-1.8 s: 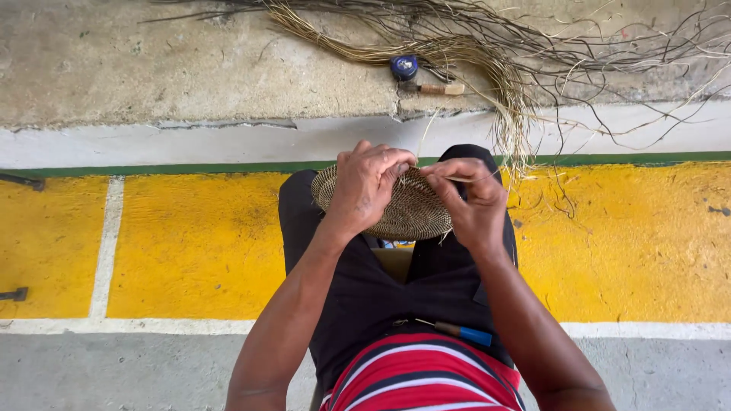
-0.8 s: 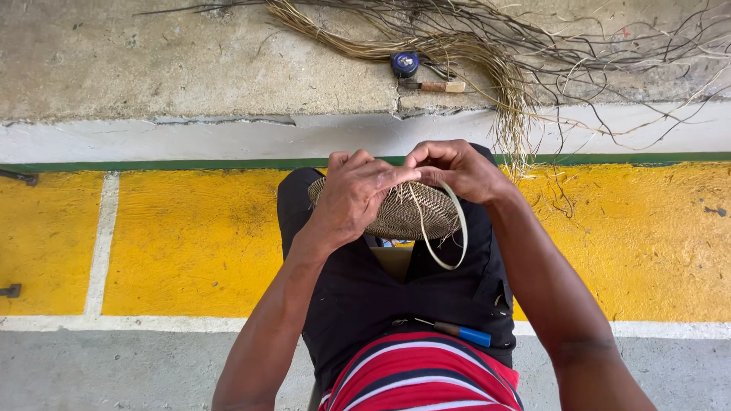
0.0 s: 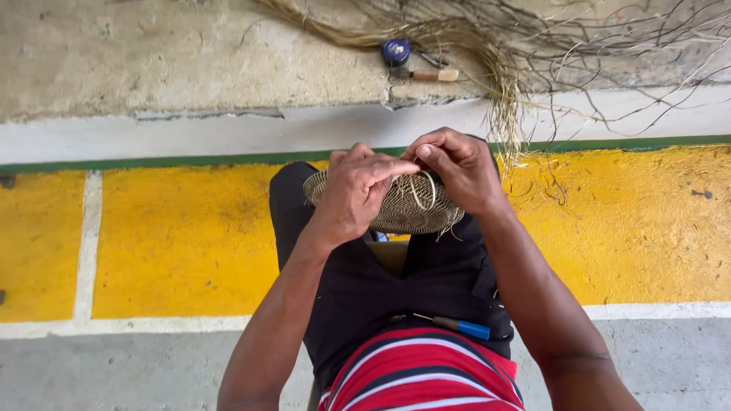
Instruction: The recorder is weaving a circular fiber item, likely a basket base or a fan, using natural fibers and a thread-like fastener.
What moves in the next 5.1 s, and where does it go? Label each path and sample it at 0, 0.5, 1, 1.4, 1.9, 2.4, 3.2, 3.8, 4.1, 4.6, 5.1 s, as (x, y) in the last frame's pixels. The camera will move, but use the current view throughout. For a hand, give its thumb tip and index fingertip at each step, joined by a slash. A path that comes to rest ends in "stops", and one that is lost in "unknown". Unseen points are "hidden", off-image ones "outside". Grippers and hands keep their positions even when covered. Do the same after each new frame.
pale fiber weaving strand: (427, 201) (406, 124) (427, 111) (453, 96) (449, 218) (416, 106) (414, 121) (431, 73) (445, 33) (467, 110) (465, 120)
left hand: (398, 177)/(417, 166) (398, 170)/(413, 167) (393, 154)/(404, 149) (390, 164)/(403, 153) (396, 162)/(408, 154) (396, 165)/(410, 159) (402, 166)/(413, 161) (388, 160)/(399, 153) (396, 165)/(404, 157) (395, 170)/(408, 157) (399, 176)/(410, 157)
right hand: (419, 144)/(411, 145) (390, 7)/(384, 26) unknown

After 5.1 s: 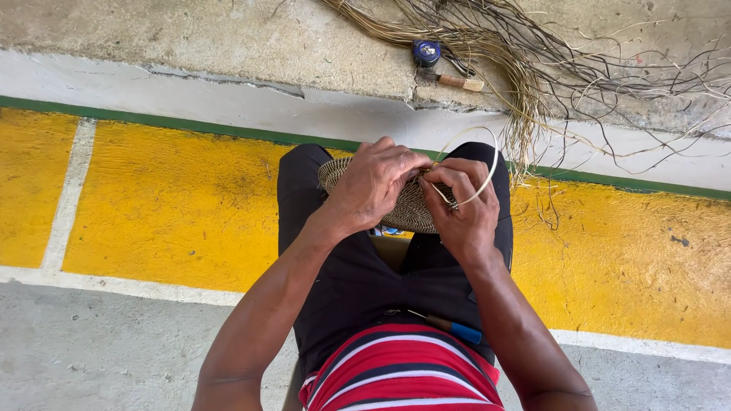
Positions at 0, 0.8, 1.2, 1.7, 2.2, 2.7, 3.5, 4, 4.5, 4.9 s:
round woven fiber disc: (395, 195) (397, 199) (398, 201) (402, 199) (407, 190) (412, 200) (405, 196) (413, 221) (403, 218) (400, 217)
pale fiber weaving strand: (489, 134) (487, 228) (436, 245) (451, 230) (445, 218) (414, 139) (442, 62) (428, 173) (433, 159) (441, 149)
left hand: (413, 177)/(428, 161) (408, 189)/(430, 166) (407, 197)/(429, 171) (409, 189)/(429, 174) (410, 186)/(428, 172) (423, 186)/(438, 175) (424, 186)/(429, 164) (401, 228)/(394, 219) (412, 229)/(393, 220) (427, 224)/(426, 213)
right hand: (423, 182)/(432, 175) (443, 188)/(443, 180) (426, 178)/(418, 171) (419, 149)/(419, 161) (431, 133)/(423, 148) (423, 79)/(432, 95) (443, 186)/(437, 170) (442, 254)/(438, 241) (439, 243)/(437, 232) (445, 236)/(445, 217)

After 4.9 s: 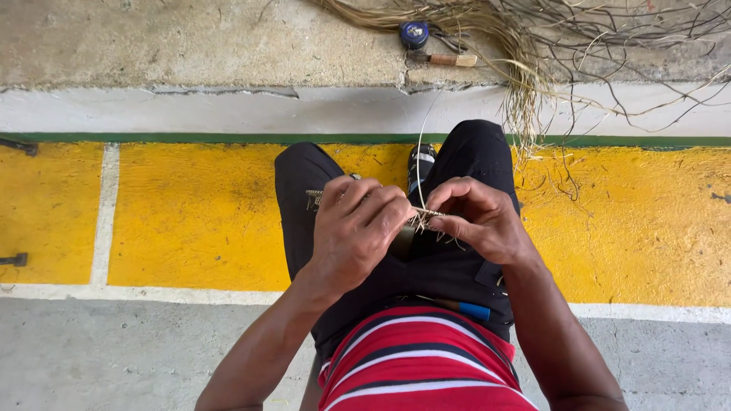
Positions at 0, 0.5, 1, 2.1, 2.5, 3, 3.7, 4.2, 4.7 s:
round woven fiber disc: (386, 210) (392, 200) (390, 189) (392, 186) (391, 188) (387, 192) stops
pale fiber weaving strand: (420, 137) (426, 105) (428, 110) (485, 130) (493, 126) (455, 246) (452, 211) (446, 124) hidden
left hand: (412, 215)/(407, 204) (411, 182)/(403, 172) (419, 160)/(414, 160) (410, 154)/(440, 145) (408, 157)/(439, 147) (404, 167)/(443, 163) (408, 170)/(440, 167) (411, 167)/(442, 165) (410, 164)/(422, 156)
right hand: (436, 225)/(434, 205) (441, 199)/(443, 186) (458, 152)/(447, 153) (452, 176)/(460, 171) (442, 169)/(450, 163) (444, 164)/(435, 159) (477, 76)/(469, 82) (475, 19)/(470, 33) unknown

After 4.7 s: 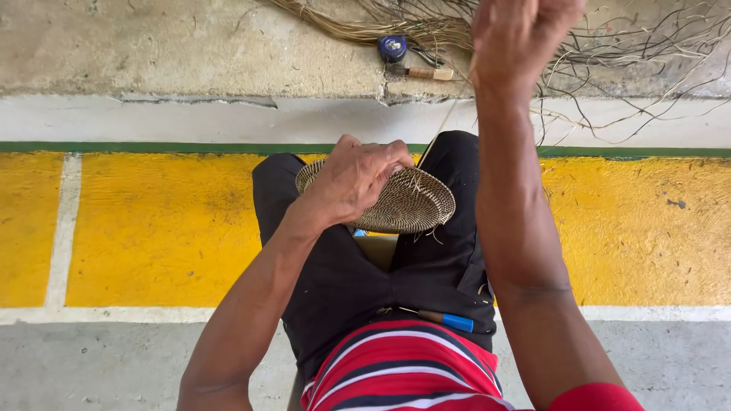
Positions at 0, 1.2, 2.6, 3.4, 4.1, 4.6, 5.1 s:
pale fiber weaving strand: hidden (468, 118) (428, 185) (425, 120) (459, 137) (413, 224) (422, 184)
left hand: (395, 166)/(406, 158) (396, 160)/(417, 152) (401, 169)/(421, 166) (398, 158)/(410, 157) (395, 164)/(414, 154) (395, 174)/(412, 167) (400, 169)/(413, 164)

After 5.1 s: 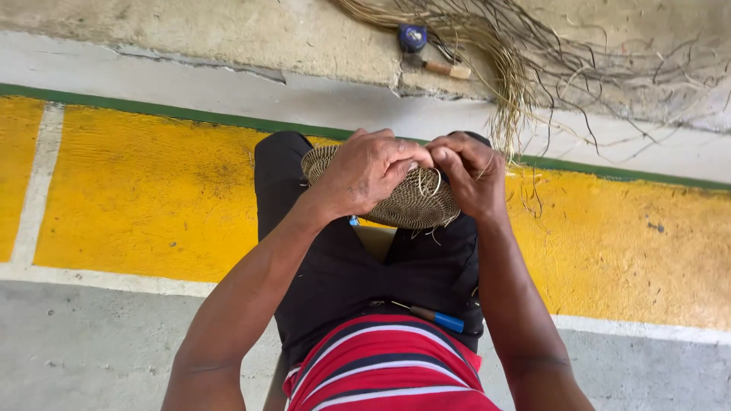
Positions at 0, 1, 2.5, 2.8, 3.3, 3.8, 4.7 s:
pale fiber weaving strand: (429, 188) (435, 126) (408, 155) (411, 198) (390, 129) (422, 109) (433, 150)
left hand: (411, 171)/(424, 167) (401, 166)/(419, 160) (395, 195)/(413, 186) (395, 189)/(410, 180) (386, 186)/(404, 176) (384, 178)/(402, 163) (389, 183)/(405, 163)
right hand: (439, 149)/(432, 148) (485, 166)/(494, 152) (427, 124)/(423, 130) (406, 161)/(402, 165) (406, 46)/(416, 74) (443, 170)/(455, 157) (401, 190)/(410, 185)

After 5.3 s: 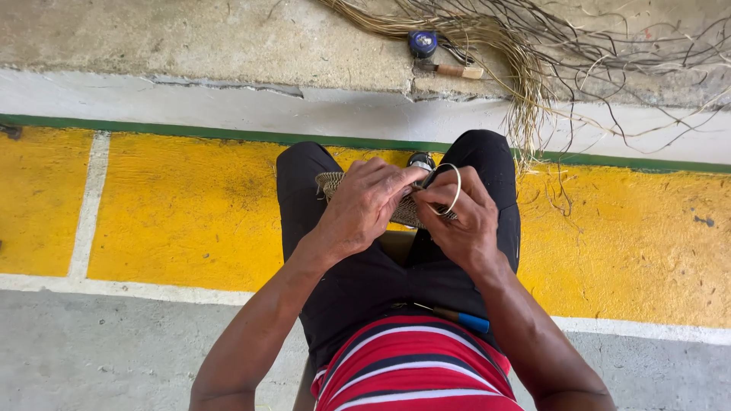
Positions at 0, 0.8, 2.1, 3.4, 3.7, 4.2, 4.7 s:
round woven fiber disc: (391, 201) (381, 228) (391, 202) (395, 198) (389, 196) (397, 194) (397, 195)
pale fiber weaving strand: (457, 172) (421, 261) (461, 185) (444, 183) (441, 193) (404, 156) (414, 132)
left hand: (408, 194)/(423, 169) (390, 235)/(395, 235) (417, 195)/(410, 186) (406, 193)/(419, 176) (410, 194)/(409, 183) (406, 179)/(406, 176) (411, 181)/(412, 180)
right hand: (416, 202)/(423, 195) (423, 263)/(413, 250) (440, 179)/(437, 170) (415, 113)/(412, 128) (413, 167)/(424, 178) (394, 63)/(407, 81) outside/(412, 19)

